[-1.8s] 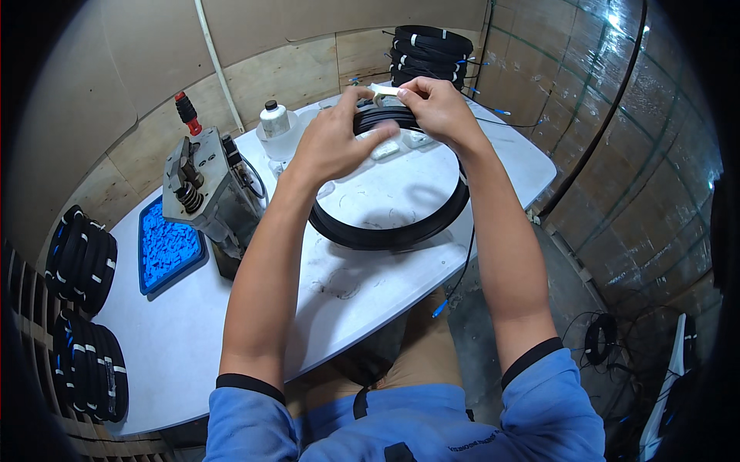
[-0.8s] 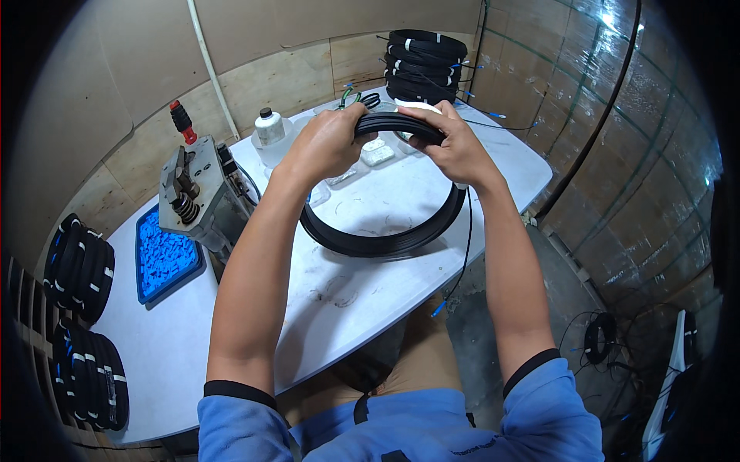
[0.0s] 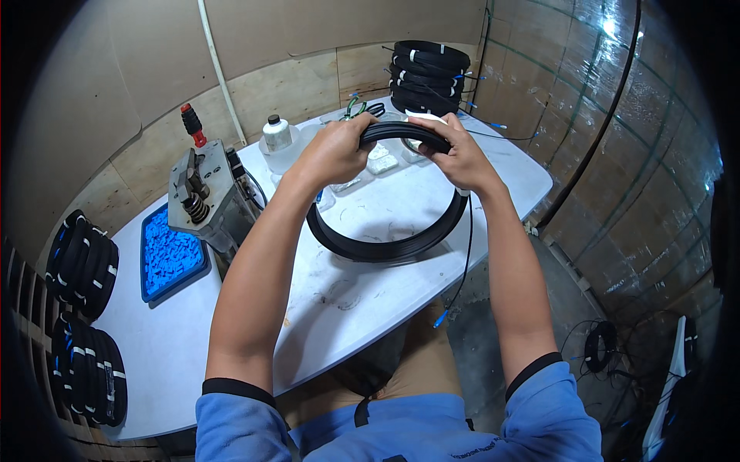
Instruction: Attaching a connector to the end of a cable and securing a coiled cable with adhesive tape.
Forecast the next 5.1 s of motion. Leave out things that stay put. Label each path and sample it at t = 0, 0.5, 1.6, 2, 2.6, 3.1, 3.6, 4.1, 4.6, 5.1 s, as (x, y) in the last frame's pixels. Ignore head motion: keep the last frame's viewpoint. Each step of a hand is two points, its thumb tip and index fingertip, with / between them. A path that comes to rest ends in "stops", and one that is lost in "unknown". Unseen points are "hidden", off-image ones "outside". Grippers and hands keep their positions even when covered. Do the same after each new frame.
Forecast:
roll of white masking tape: (424, 133) (423, 130) (420, 122) (420, 123) (434, 129) (432, 131) (456, 126) (428, 120) (422, 110) (428, 113)
left hand: (372, 143)/(372, 130) (372, 144)/(368, 134) (363, 134)/(367, 119) (375, 142)/(367, 133) (383, 142)/(377, 127) (384, 144)/(376, 125) (385, 144)/(376, 128) (390, 141)/(379, 113) (396, 145)/(392, 112) (397, 147)/(400, 125)
right hand: (424, 152)/(408, 120) (423, 148)/(409, 119) (418, 146)/(407, 128) (414, 147)/(406, 126) (424, 148)/(419, 122) (422, 148)/(416, 122) (452, 121)/(446, 107) (423, 85)/(419, 90) (408, 87)/(407, 90) (413, 89)/(415, 93)

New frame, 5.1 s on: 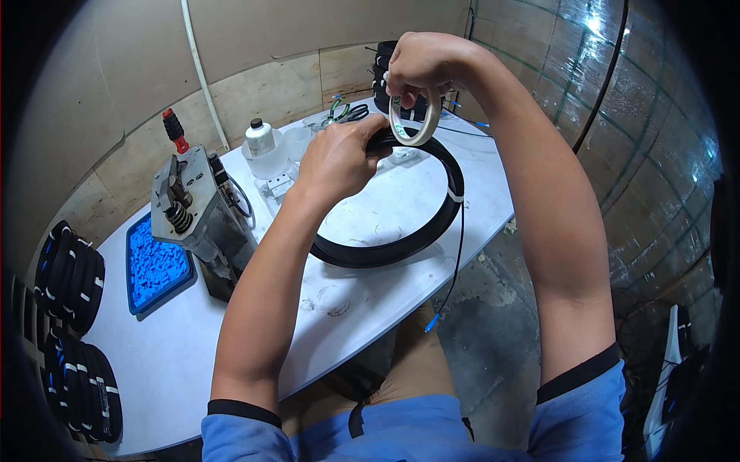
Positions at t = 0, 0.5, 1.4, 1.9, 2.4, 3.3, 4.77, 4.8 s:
roll of white masking tape: (414, 115) (422, 143) (389, 193) (380, 195) (376, 178) (391, 171) (378, 113) (376, 113)
left hand: (383, 150)/(385, 128) (384, 146)/(385, 129) (373, 151)/(377, 128) (370, 153)/(375, 127) (370, 150)/(371, 129) (369, 151)/(368, 138) (372, 147)/(365, 132) (370, 147)/(363, 131)
right hand: (399, 91)/(400, 95) (410, 104)/(412, 114) (393, 169)/(400, 168) (377, 162)/(374, 177) (371, 150)/(369, 163) (384, 196)/(397, 174) (374, 113)/(369, 101) (373, 112)/(368, 101)

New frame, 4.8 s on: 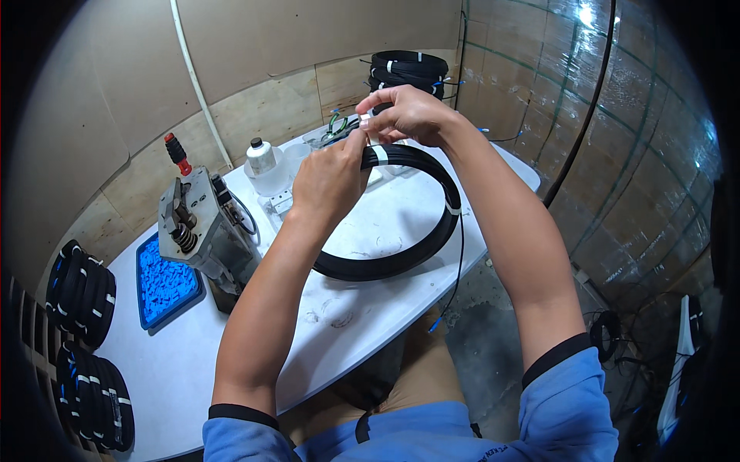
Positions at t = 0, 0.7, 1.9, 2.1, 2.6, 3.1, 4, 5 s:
roll of white masking tape: (369, 128) (363, 106) (376, 197) (380, 204) (383, 205) (386, 203) (384, 219) (388, 189)
right hand: (365, 128)/(361, 117) (356, 105)/(357, 88) (397, 214)/(396, 196) (395, 164)/(391, 174) (377, 169)/(376, 175) (389, 151)/(384, 162) (385, 173)/(379, 187) (385, 180)/(391, 183)

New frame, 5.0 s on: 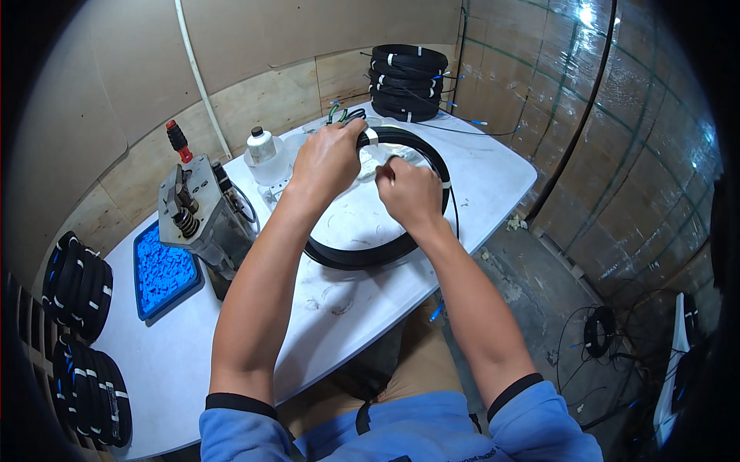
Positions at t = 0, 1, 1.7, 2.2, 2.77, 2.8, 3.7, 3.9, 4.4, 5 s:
roll of white masking tape: (390, 176) (406, 159) (404, 113) (394, 132) (401, 152) stops
left hand: (358, 145)/(358, 131) (406, 160)/(365, 136) (388, 166)/(367, 141) (365, 166)/(363, 146) (363, 156)/(355, 141) (362, 158)/(352, 145) (329, 171)/(329, 157) (337, 161)/(335, 151) (345, 155)/(337, 145) (346, 155)/(338, 145)
right hand: (386, 166)/(392, 170) (421, 138)/(410, 153) (409, 121)/(412, 120) (403, 132)/(402, 127) (406, 148)/(397, 132) (405, 148)/(398, 133) (398, 149)/(389, 131) (401, 149)/(392, 131) (393, 145)/(392, 133) (403, 149)/(400, 121)

